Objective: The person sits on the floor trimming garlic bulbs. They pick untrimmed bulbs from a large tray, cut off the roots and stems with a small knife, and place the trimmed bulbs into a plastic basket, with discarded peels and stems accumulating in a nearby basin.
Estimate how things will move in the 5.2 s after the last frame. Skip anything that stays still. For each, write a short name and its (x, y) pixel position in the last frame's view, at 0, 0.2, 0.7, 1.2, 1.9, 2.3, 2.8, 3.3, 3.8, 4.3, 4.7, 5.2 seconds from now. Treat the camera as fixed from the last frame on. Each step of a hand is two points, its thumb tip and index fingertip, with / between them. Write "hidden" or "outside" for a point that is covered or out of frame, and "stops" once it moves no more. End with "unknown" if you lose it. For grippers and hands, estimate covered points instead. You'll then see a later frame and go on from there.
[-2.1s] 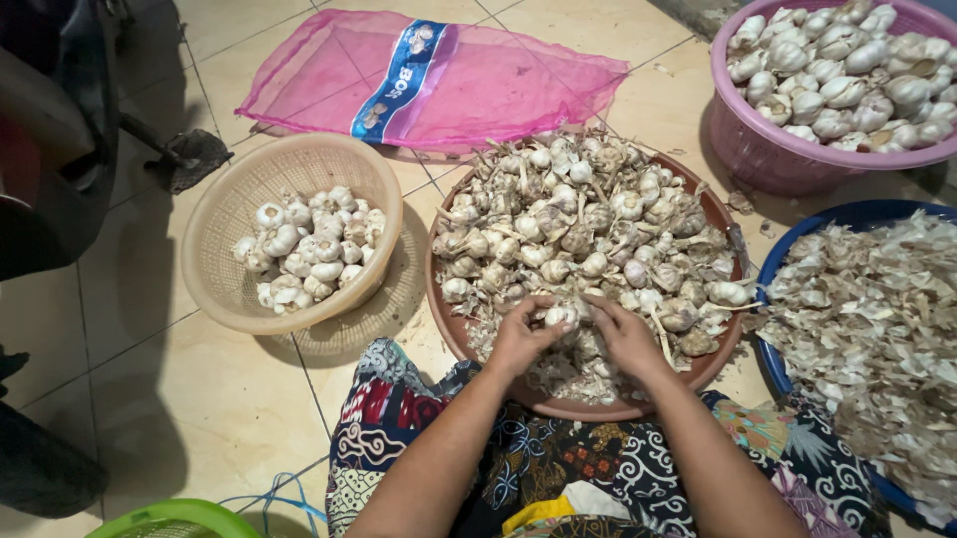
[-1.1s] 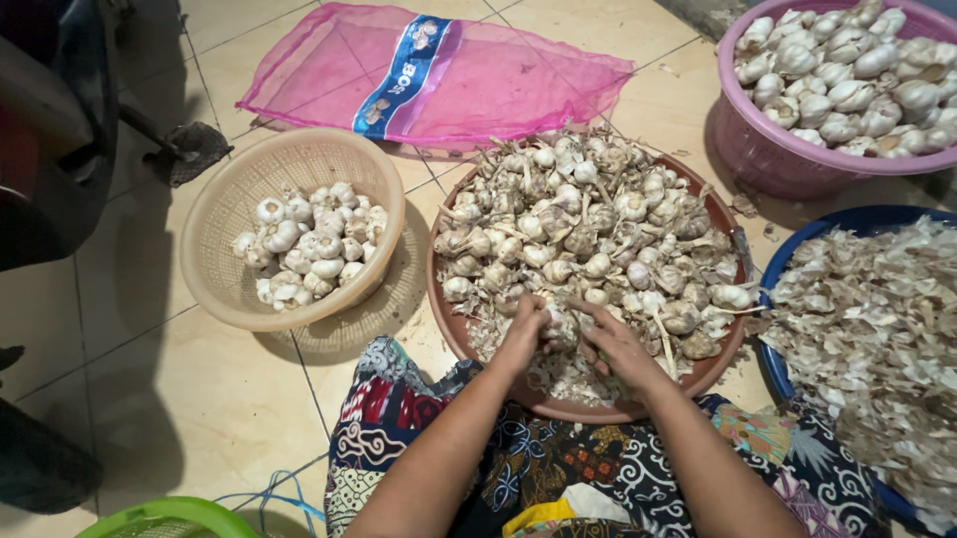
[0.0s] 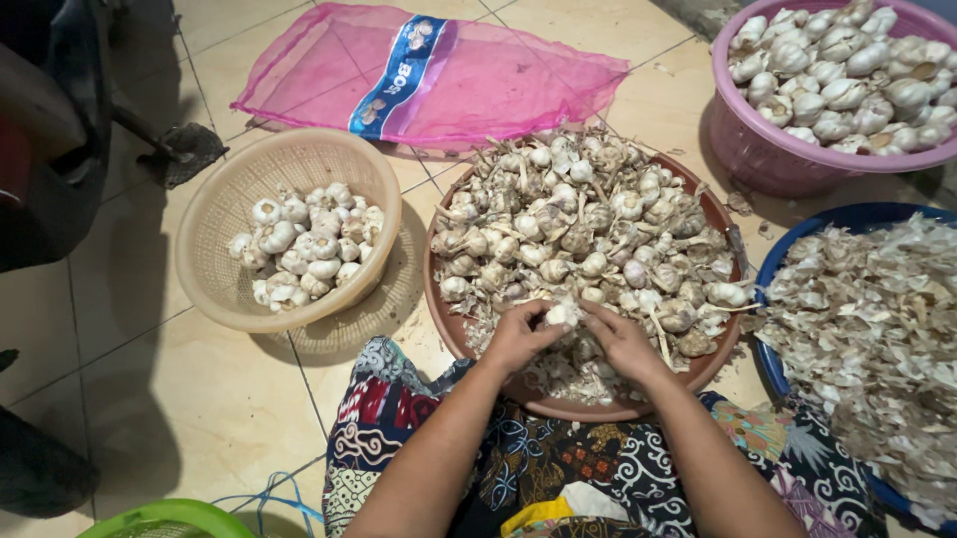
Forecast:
white garlic bulb: (561, 315) (560, 326) (569, 324) (564, 312) (563, 320) (556, 322) (556, 324) (555, 320) (549, 321) (554, 327) (556, 320) (435, 233)
left hand: (565, 330)/(560, 314) (564, 342)/(558, 317) (568, 339)/(563, 314) (558, 321)/(556, 308) (559, 318)/(560, 320) (563, 325)/(561, 327) (563, 326)/(562, 315) (563, 331)/(558, 310) (538, 308)/(550, 321) (549, 322)/(554, 315) (566, 330)/(554, 308) (467, 254)/(417, 218)
right hand: (586, 320)/(577, 300) (580, 329)/(580, 310) (585, 322)/(586, 318) (587, 319)/(584, 306) (578, 327)/(584, 302) (585, 320)/(589, 312) (587, 320)/(591, 314) (581, 328)/(573, 307) (572, 332)/(561, 308) (581, 322)/(572, 294) (584, 329)/(573, 307) (599, 310)/(586, 305)

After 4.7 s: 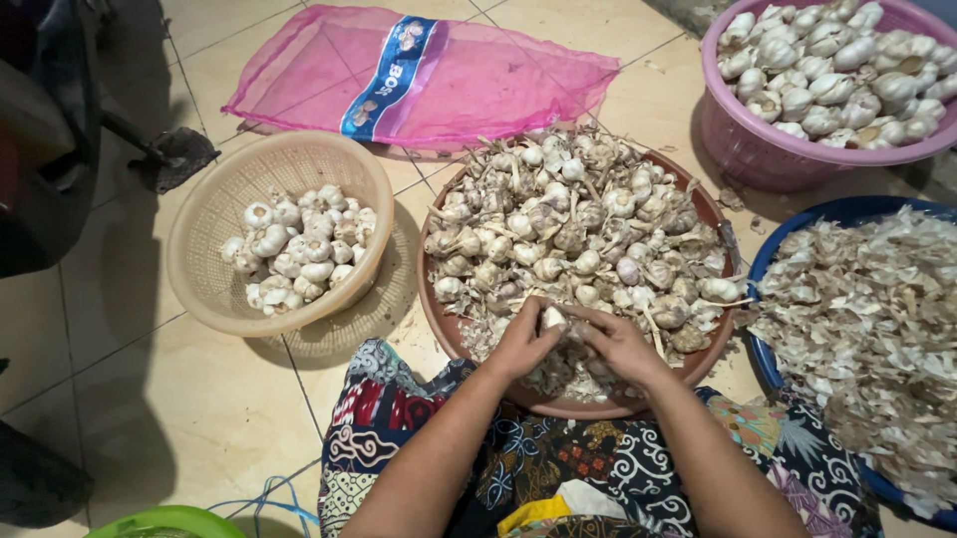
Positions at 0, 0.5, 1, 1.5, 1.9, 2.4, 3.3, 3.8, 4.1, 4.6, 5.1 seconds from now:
small knife with green handle: (586, 329) (600, 322) (620, 329) (601, 319) (596, 325) (611, 321) (574, 337) (575, 339) (590, 331) stops
white garlic bulb: (552, 318) (429, 234) (355, 200) stops
white garlic bulb: hidden hidden hidden (498, 287) (556, 323) (533, 316) (546, 322) (552, 332) (592, 372) (555, 344) (548, 328)
left hand: (561, 329)/(549, 306) (461, 254)/(411, 219) (491, 278)/(493, 259) (509, 292)/(492, 265) (567, 341)/(550, 299) (549, 325)/(540, 305) (541, 333)/(540, 313) (561, 340)/(541, 322) (590, 376)/(578, 337) (550, 331)/(550, 331) (558, 336)/(541, 319)
right hand: (580, 327)/(568, 305) (595, 307)/(582, 302) (601, 313)/(589, 308) (586, 318)/(575, 308) (569, 325)/(565, 309) (577, 313)/(576, 306) (568, 324)/(555, 302) (565, 325)/(561, 322) (578, 309)/(576, 311) (560, 330)/(560, 328) (576, 314)/(575, 306)

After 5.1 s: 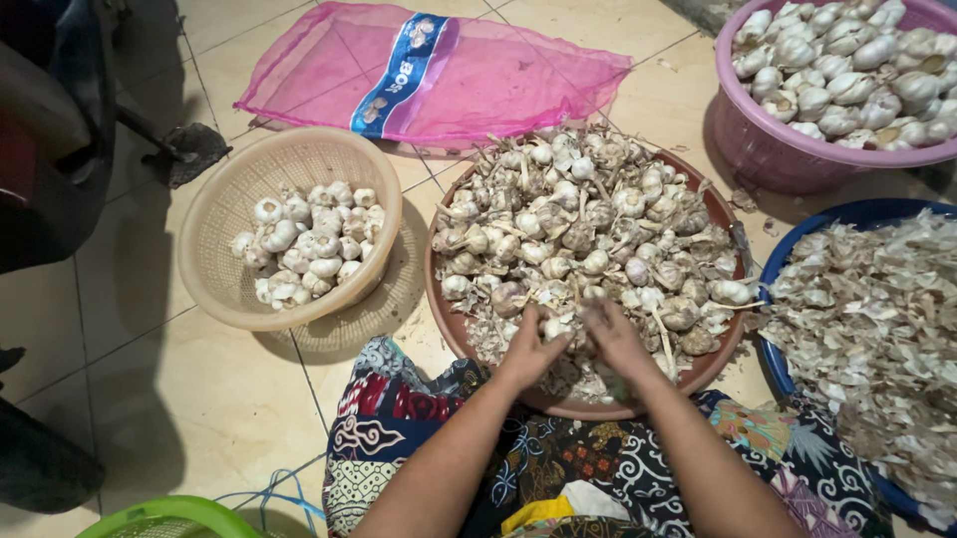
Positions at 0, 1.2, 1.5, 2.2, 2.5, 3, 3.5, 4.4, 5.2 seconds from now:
left hand: (565, 336)/(549, 318) (556, 323)/(538, 303) (559, 322)/(545, 308) (555, 315)/(554, 309) (558, 315)/(555, 321) (565, 324)/(546, 305) (567, 334)/(558, 303) (564, 324)/(551, 303) (566, 323)/(549, 307)

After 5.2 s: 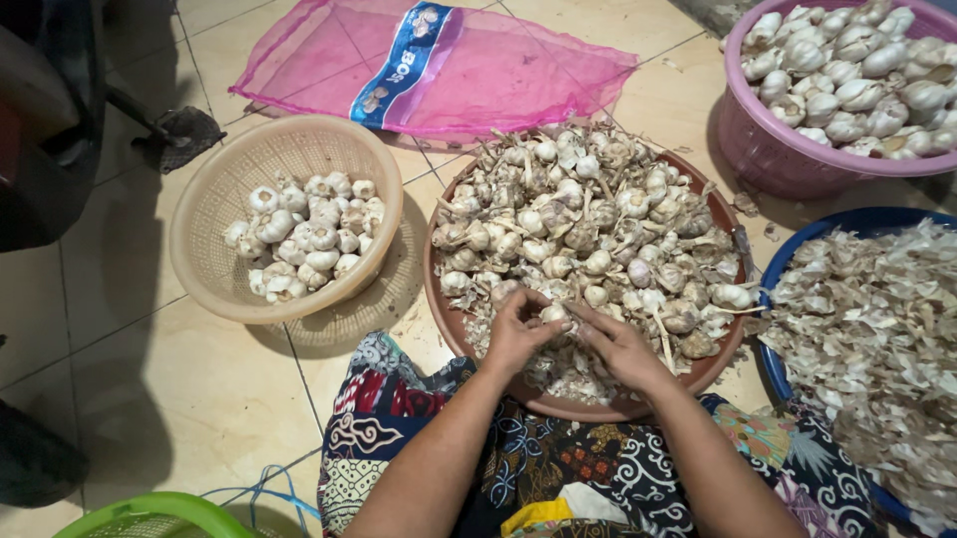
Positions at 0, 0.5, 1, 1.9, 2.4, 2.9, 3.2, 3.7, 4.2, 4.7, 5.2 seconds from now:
small knife with green handle: (585, 330) (594, 328) (594, 326) (609, 331) (623, 315) (581, 306) (584, 302) (588, 269) (566, 317) (567, 319) (584, 328)
white garlic bulb: (552, 314) (558, 311) (557, 312) (242, 274) stops
large purplish garlic bulb: (502, 293) (502, 293) (502, 293) (502, 293) (502, 293) (502, 293) (509, 298) (498, 285) (508, 288) (520, 305) (536, 311)
left hand: (563, 324)/(547, 307) (565, 326)/(543, 297) (568, 327)/(540, 299) outside outside outside (631, 535)/(657, 513) (532, 286)/(507, 253) (527, 280)/(510, 273) (525, 282)/(532, 282) (556, 302)/(544, 291)
right hand: (581, 327)/(572, 299) (587, 321)/(577, 296) (588, 325)/(578, 299) (589, 329)/(578, 315) (604, 317)/(600, 305) (554, 311)/(544, 289) (551, 294)/(545, 289) (567, 274)/(570, 267) (564, 290)/(558, 271) (560, 306)/(553, 280) (571, 284)/(557, 292)

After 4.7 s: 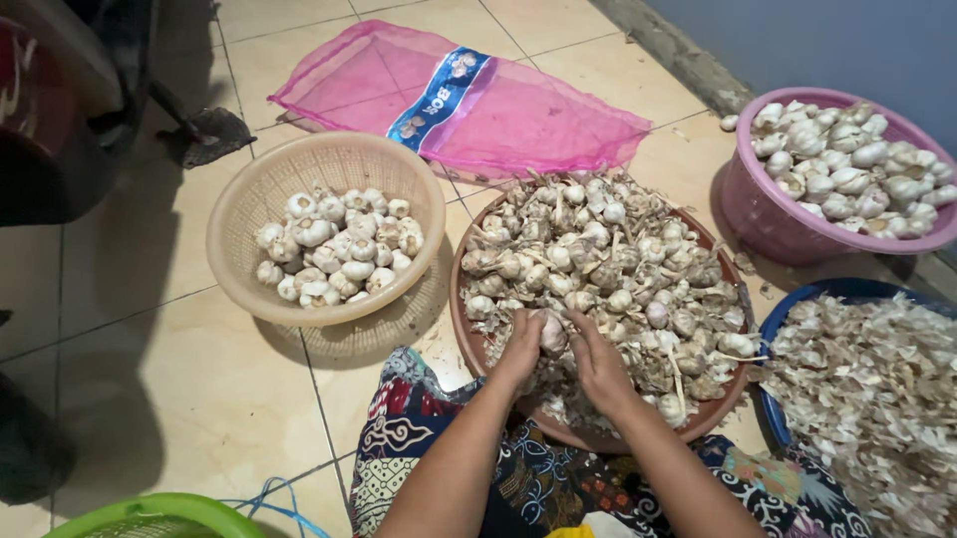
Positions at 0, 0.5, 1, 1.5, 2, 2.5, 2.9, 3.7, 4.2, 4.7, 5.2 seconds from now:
small knife with green handle: (580, 351) (589, 364) (582, 348) (612, 363) (597, 356) (608, 345) (618, 352) (610, 350) (609, 352) (593, 358) (598, 355)
left hand: (539, 314)/(543, 314) (565, 336)/(553, 324) (560, 325)/(540, 310) (561, 328)/(551, 298) (565, 331)/(552, 315) (578, 346)/(555, 322) (567, 335)/(566, 321) (571, 338)/(554, 313) (576, 345)/(564, 320) (548, 319)/(549, 315) (554, 327)/(548, 319)
right hand: (575, 338)/(569, 313) (581, 320)/(565, 326) (569, 327)/(563, 327) (607, 317)/(594, 301) (592, 335)/(584, 312) (587, 343)/(588, 328) (604, 328)/(605, 338) (600, 344)/(597, 312) (603, 334)/(598, 315) (578, 354)/(570, 329) (589, 337)/(584, 313)

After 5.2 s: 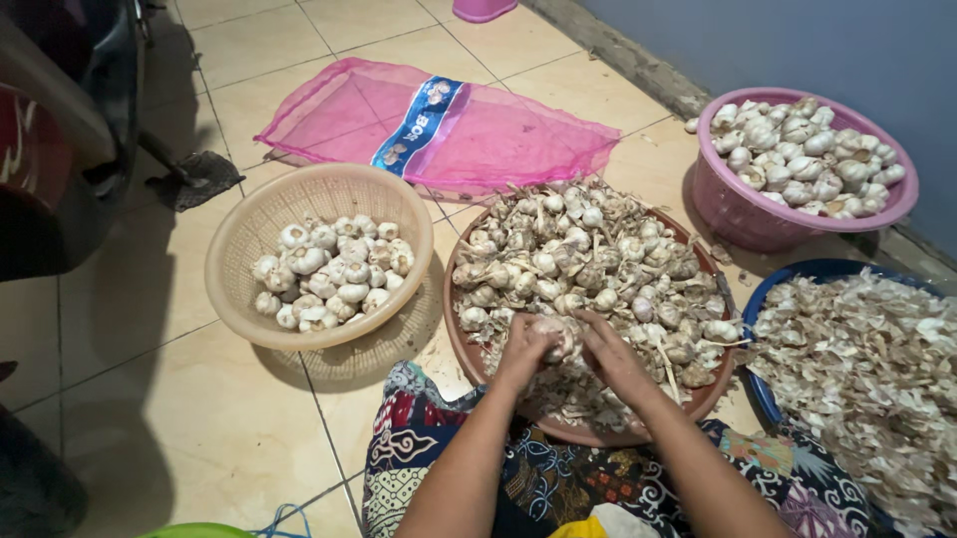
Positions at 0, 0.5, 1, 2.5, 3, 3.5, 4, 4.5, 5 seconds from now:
small knife with green handle: (591, 351) (595, 361) (603, 357) (606, 360) (593, 355) (607, 366) (605, 366) (626, 378) (578, 358)
large purplish garlic bulb: (555, 336) (545, 330) (550, 331) (556, 347) (548, 342) (549, 346) (556, 356) (568, 341) (547, 355)
left hand: (547, 330)/(541, 323) (559, 338)/(538, 320) (559, 342)/(538, 321) (551, 347)/(553, 330) (560, 351)/(553, 330) (557, 352)/(554, 331) (563, 366)/(560, 342) (558, 354)/(570, 323) (545, 335)/(544, 328)
right hand: (580, 335)/(574, 313) (586, 357)/(574, 324) (590, 348)/(581, 320) (596, 343)/(584, 325) (587, 363)/(573, 334) (597, 359)/(578, 342) (585, 364)/(586, 349) (607, 336)/(601, 331) (556, 351)/(558, 336)

